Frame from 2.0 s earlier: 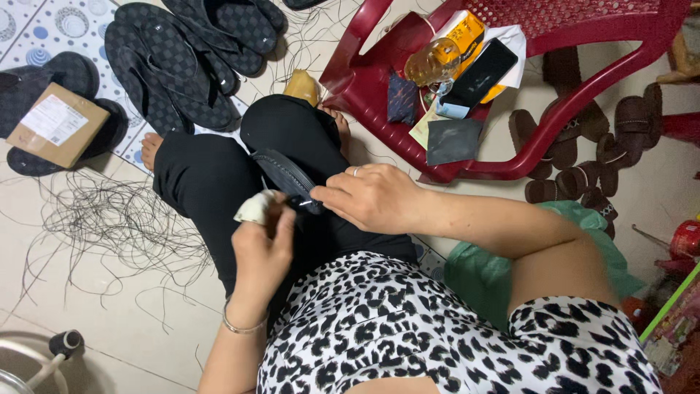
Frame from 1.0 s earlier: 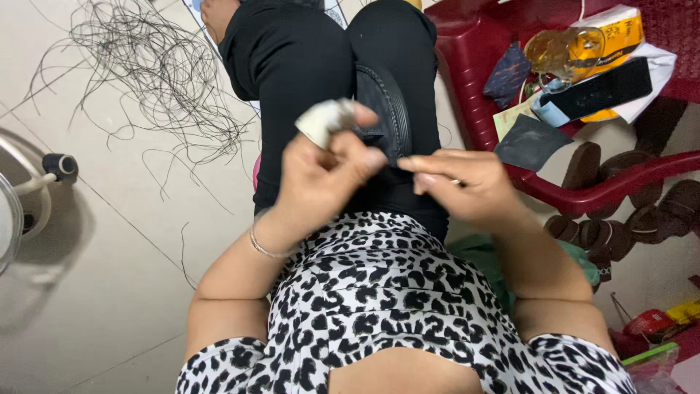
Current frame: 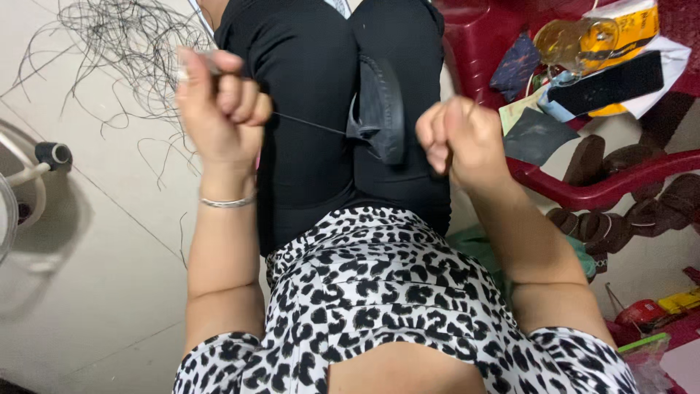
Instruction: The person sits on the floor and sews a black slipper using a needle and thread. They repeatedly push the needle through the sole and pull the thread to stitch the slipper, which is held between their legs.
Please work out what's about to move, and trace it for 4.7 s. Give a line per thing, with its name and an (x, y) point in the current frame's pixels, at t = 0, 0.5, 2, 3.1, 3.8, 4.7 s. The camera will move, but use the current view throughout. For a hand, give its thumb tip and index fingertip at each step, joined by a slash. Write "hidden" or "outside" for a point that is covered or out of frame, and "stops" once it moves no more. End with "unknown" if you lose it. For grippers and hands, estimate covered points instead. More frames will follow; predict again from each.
black slipper: (378, 109) (378, 109) (390, 103) (379, 109) (379, 109) (399, 102)
sewing needle with handle: (476, 152) (494, 134) (461, 143) hidden hidden (458, 131)
black thread: (312, 124) (299, 131) (313, 147) (368, 159) hidden (299, 49)
left hand: (183, 62)/(239, 69) (162, 90)/(184, 115) (404, 142)/(410, 115) (339, 182)/(319, 186) (385, 130)/(363, 76) (428, 163)/(408, 86)
right hand: (448, 122)/(439, 166) (487, 140)/(480, 93) (488, 168)/(457, 134) unknown

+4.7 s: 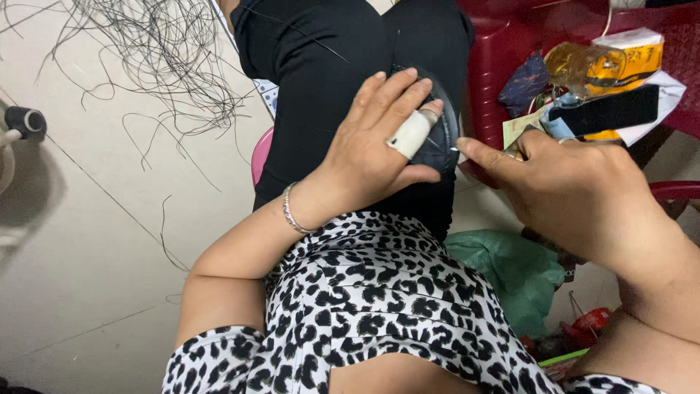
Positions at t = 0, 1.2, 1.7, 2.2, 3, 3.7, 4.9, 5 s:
sewing needle with handle: (481, 152) (580, 180) (472, 197) (689, 100) (607, 136) (437, 187) (665, 135) (679, 132)
black thread: (328, 49) (491, 162) (435, 181) (370, 167) (476, 150) (383, 194) hidden hidden
left hand: (447, 180)/(437, 102) (406, 123)/(420, 88) (422, 177)/(432, 177) (346, 184)/(302, 191) (396, 161)/(397, 138) (327, 239)/(314, 243) (178, 85)/(183, 64) (292, 120)/(306, 94)
right hand: (484, 170)/(465, 146) (559, 182)/(544, 143) (442, 184)/(436, 169) (678, 61)/(668, 59) (577, 164)/(560, 172) (436, 163)/(431, 167) outside (661, 89)/(671, 75)

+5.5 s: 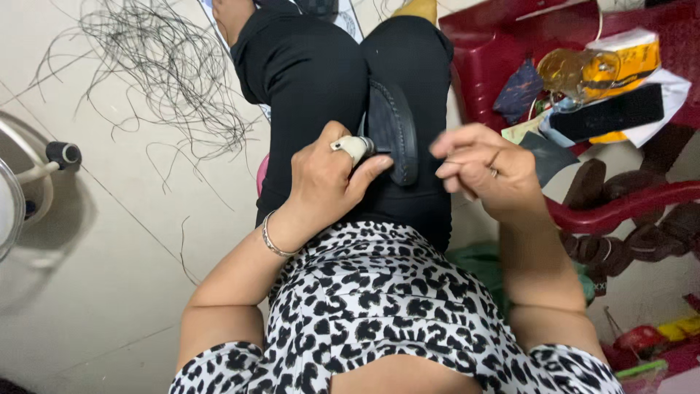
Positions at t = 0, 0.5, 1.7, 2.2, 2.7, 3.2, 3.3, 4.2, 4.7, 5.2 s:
black slipper: (389, 131) (397, 128) (400, 131) (402, 134) (403, 122) (388, 121) (400, 117) (391, 126) stops
sewing needle with handle: (492, 164) (489, 157) (540, 150) (448, 182) (430, 171) (417, 172) (427, 171) (458, 212) outside (483, 193)
black thread: (432, 160) hidden (323, 153) (307, 161) (307, 161) (332, 162) (337, 162) (383, 164) (352, 153) (317, 140)
left hand: (385, 158)/(358, 156) (408, 170)/(395, 154) (135, 146)/(106, 141) (421, 210)/(423, 126) (428, 196)/(428, 116) (400, 222)/(406, 211) (398, 182)/(402, 177) (382, 189)/(388, 159) (355, 221)/(322, 226) (162, 74)/(199, 62)
right hand: (463, 159)/(440, 171) (471, 135)/(453, 154) (515, 152)/(534, 111) (464, 193)/(437, 177) (442, 176)/(442, 169) (438, 177)/(437, 173) (443, 178)/(441, 173) (442, 212)/(425, 207) (696, 109)/outside (455, 195)/(440, 212)

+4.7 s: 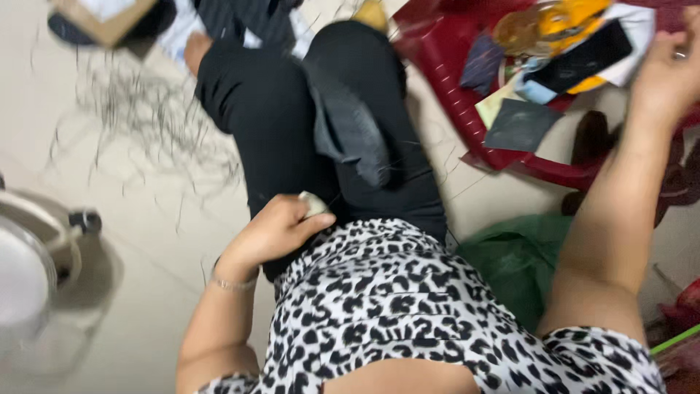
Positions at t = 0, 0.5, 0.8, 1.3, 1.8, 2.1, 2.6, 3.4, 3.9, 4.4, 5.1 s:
black slipper: (348, 126) (348, 126) (348, 126) (348, 126) (348, 126) (351, 115) (349, 113) (346, 115) (339, 111) stops
sewing needle with handle: (681, 50) (434, 162) (441, 142) (455, 105) (409, 151) (416, 149) (384, 148) (501, 153) (420, 174) (589, 39) (458, 90)
black thread: (312, 154) (274, 149) (278, 154) (293, 164) (275, 159) (261, 156) (261, 156) (415, 150) (360, 172) (347, 180) (307, 167)
left hand: (331, 218)/(303, 231) (123, 120)/(149, 101) (159, 106)/(202, 108) (204, 158)/(222, 163) (328, 167)/(300, 114) (388, 181)/(362, 104) (387, 176)/(367, 99) (352, 146)/(349, 117) (328, 155)/(323, 136) (325, 202)/(330, 196) (287, 114)/(294, 93)
right hand: (651, 37)/(665, 18) (406, 169)/(402, 191) (395, 125)/(404, 160) (431, 132)/(432, 72) (421, 156)/(393, 147) (429, 148)/(395, 148) (400, 144)/(394, 143) (503, 167)/(475, 132) (402, 179)/(387, 178) (523, 27)/outside (427, 108)/(422, 138)

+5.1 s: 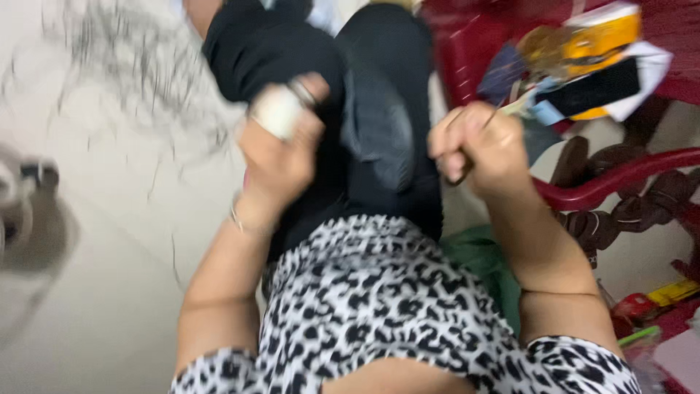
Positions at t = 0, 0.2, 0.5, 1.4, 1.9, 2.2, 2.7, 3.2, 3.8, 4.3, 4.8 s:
black slipper: (377, 120) (377, 120) (378, 116) (365, 132) (372, 141) (373, 140) (369, 145) (368, 141) (358, 150) (362, 146) (354, 151)
sewing needle with handle: (489, 120) (425, 207) hidden hidden hidden (463, 168) (423, 190) (431, 186) (396, 189) (400, 187) (444, 215)
black thread: (316, 173) (305, 168) (289, 160) (265, 160) (270, 170) (274, 177) (283, 195) (283, 195) (287, 199) (285, 195) (396, 202)
left hand: (310, 121)/(318, 99) (375, 194)/(373, 166) (179, 152)/(208, 171) (204, 156)/(185, 154) (366, 199)/(347, 152) (399, 220)/(392, 148) (398, 220)/(389, 146) (402, 214)/(392, 145) (383, 215)/(372, 195) (384, 203)/(382, 188) (366, 182)/(363, 177)
right hand: (458, 135)/(442, 161) (397, 203)/(386, 188) (379, 131)/(385, 102) (382, 153)/(378, 125) (388, 148)/(391, 131) (453, 178)/(451, 146) (429, 198)/(410, 186) (444, 196)/(412, 180) (405, 195)/(405, 176) (417, 196)/(408, 187) (420, 217)/(429, 239)

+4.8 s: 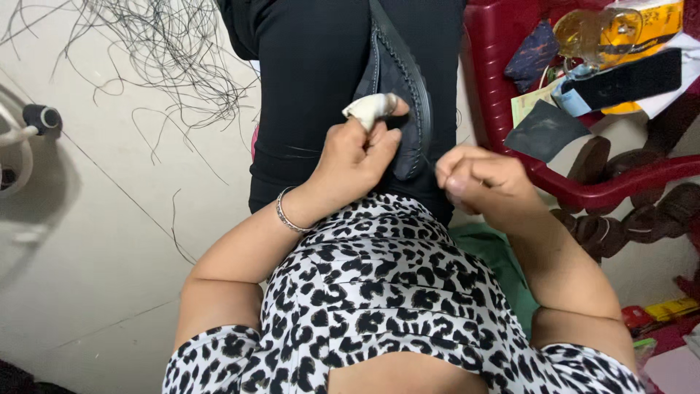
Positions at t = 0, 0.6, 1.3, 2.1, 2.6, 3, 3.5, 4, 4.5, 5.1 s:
black slipper: (396, 93) (396, 92) (396, 92) (396, 92) (411, 81) (392, 80) (405, 91) (396, 89) stops
sewing needle with handle: (481, 182) hidden hidden (453, 147) (477, 144) (434, 136) (543, 166) (523, 182) (492, 190) (674, 86)
black thread: (429, 162) (388, 163) (436, 147) (345, 125) (304, 115) (313, 130) (476, 148) (455, 153) (447, 181) (395, 178)
left hand: (401, 134)/(398, 128) (347, 193)/(309, 198) (316, 82)/(325, 55) (389, 145)/(366, 74) (445, 161)/(431, 84) (404, 163)/(396, 164) (403, 129)/(402, 101) (395, 135)/(402, 99) (370, 121)/(376, 109) (355, 181)/(348, 181)
right hand: (454, 181)/(459, 207) outside/(692, 88) (483, 110)/(469, 151) (469, 160)/(440, 142) (484, 147)/(449, 133) (440, 140)/(441, 125) (553, 182)/(528, 133) (506, 180)/(484, 170) (447, 199)/(442, 203) (637, 70)/(649, 49)

